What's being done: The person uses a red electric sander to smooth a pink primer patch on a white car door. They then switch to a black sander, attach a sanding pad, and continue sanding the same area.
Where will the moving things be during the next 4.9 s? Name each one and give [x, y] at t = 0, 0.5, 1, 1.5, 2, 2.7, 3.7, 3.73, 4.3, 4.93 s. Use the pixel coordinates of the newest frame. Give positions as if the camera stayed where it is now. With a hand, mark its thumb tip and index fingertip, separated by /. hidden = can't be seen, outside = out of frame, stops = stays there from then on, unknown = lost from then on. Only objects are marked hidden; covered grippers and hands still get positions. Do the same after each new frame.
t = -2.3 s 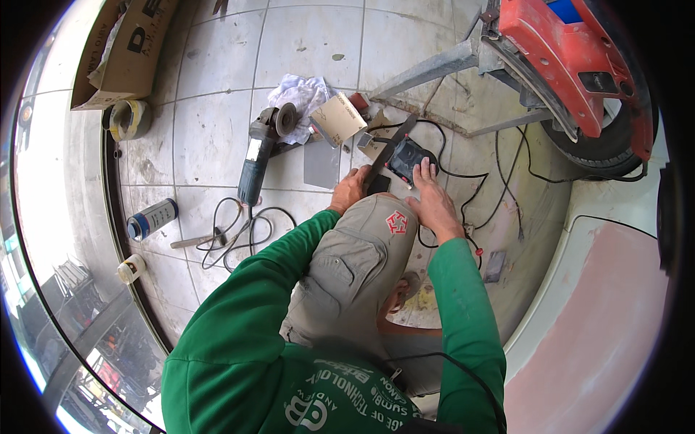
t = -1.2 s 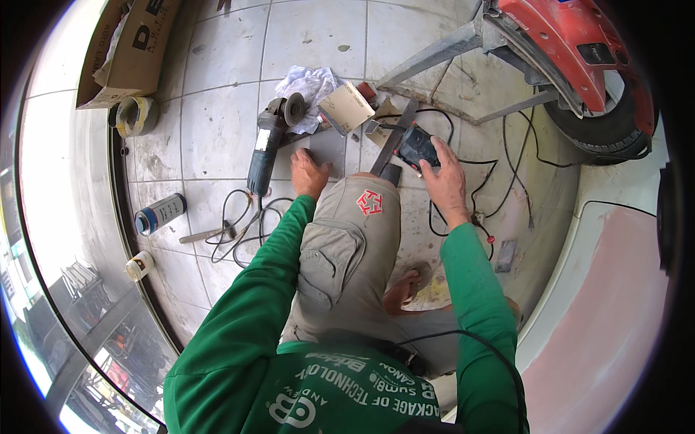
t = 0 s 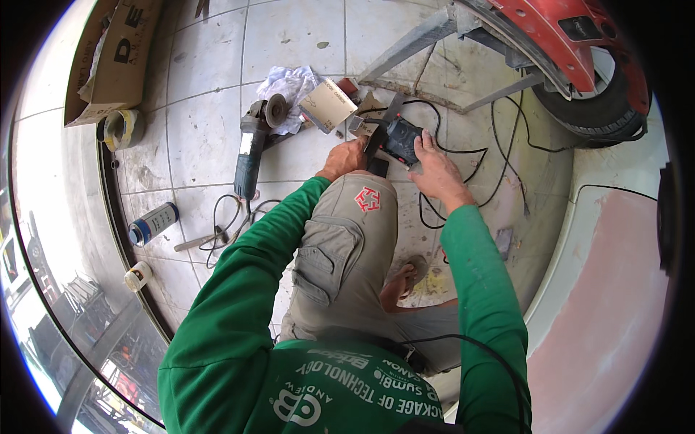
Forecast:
left hand: [362, 155]/[361, 145] [362, 153]/[360, 137] [368, 165]/[368, 142] [361, 168]/[362, 150] [372, 150]/[372, 131] [371, 149]/[369, 137] [361, 171]/[359, 154] [361, 169]/[359, 153] [370, 174]/[366, 147] [370, 166]/[369, 144]
right hand: [413, 175]/[421, 138] [412, 175]/[421, 139] [416, 174]/[422, 138] [413, 152]/[421, 133] stops

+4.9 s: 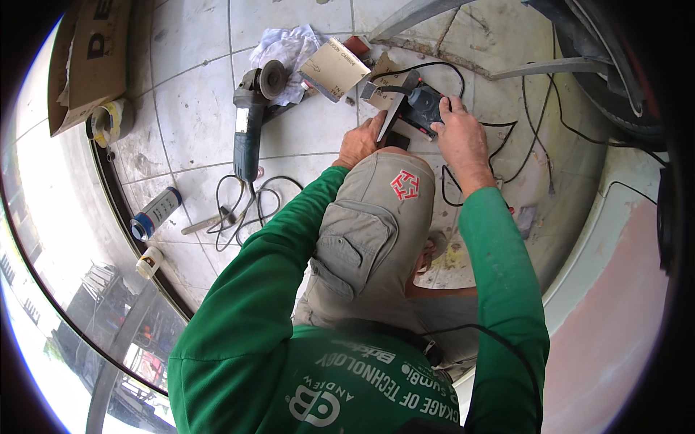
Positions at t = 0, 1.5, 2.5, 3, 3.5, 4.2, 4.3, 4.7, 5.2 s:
black electric sander: [424, 107] [420, 106] [419, 107] [447, 159] [450, 159] [500, 227] [521, 243] [575, 319] [544, 303]
tan-backed sandpaper sheet: [384, 78] [384, 78] [384, 78] [384, 78] [384, 78] [447, 145] [455, 147] [522, 230] [525, 276]
gray rectangular metal plate: [389, 116] [353, 139] [284, 146] [284, 146] [284, 146] hidden hidden hidden hidden
long dark metal blade: [408, 84] [408, 84] [408, 84] [420, 140] [395, 144] [418, 163] stops
left hand: [387, 134]/[385, 109] [356, 167]/[352, 148] [369, 128]/[347, 100] [381, 153]/[375, 130] [348, 138]/[341, 123] [434, 98]/[432, 99] [447, 88]/[443, 88] [493, 191]/[496, 177] [483, 267]/[524, 249]
right hand: [437, 124]/[445, 101] [436, 122]/[443, 102] [435, 126]/[446, 104] [441, 175]/[472, 169] [443, 171]/[468, 170] [498, 255]/[518, 233] [520, 276]/[544, 248] [560, 351]/[591, 319] [531, 329]/[557, 310]

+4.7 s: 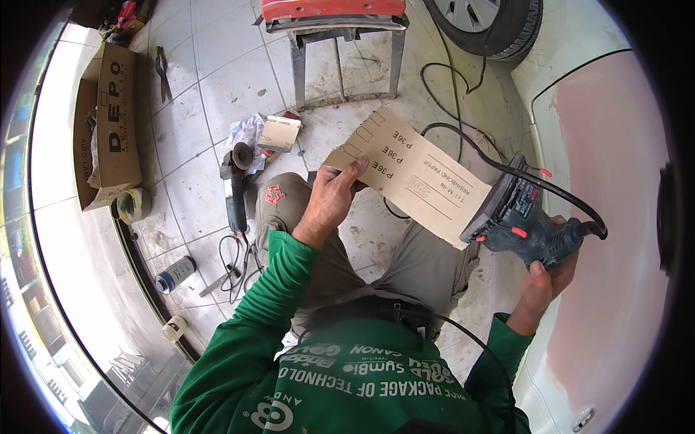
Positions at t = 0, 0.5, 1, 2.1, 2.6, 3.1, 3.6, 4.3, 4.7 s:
black electric sander: [523, 220] [503, 239] [499, 250] [465, 271] [469, 275] stops
tan-backed sandpaper sheet: [410, 176] [447, 214] [437, 198] [470, 176] [460, 179] [476, 186] [468, 183] [461, 185] [466, 214]
left hand: [363, 158]/[373, 152] [415, 230]/[436, 194] [409, 187]/[413, 170] [445, 136]/[439, 124] [439, 152]/[445, 135] [455, 195]/[467, 155] [457, 200]/[459, 153] [459, 219]/[478, 171] [462, 227]/[471, 186]
right hand: [535, 264]/[562, 219] [508, 271]/[532, 244] [506, 280]/[517, 254] [467, 313]/[479, 294] [507, 202]/[507, 190] [487, 196]/[480, 186] [483, 195]/[476, 188] [477, 198]/[471, 191] [476, 209]/[472, 196]

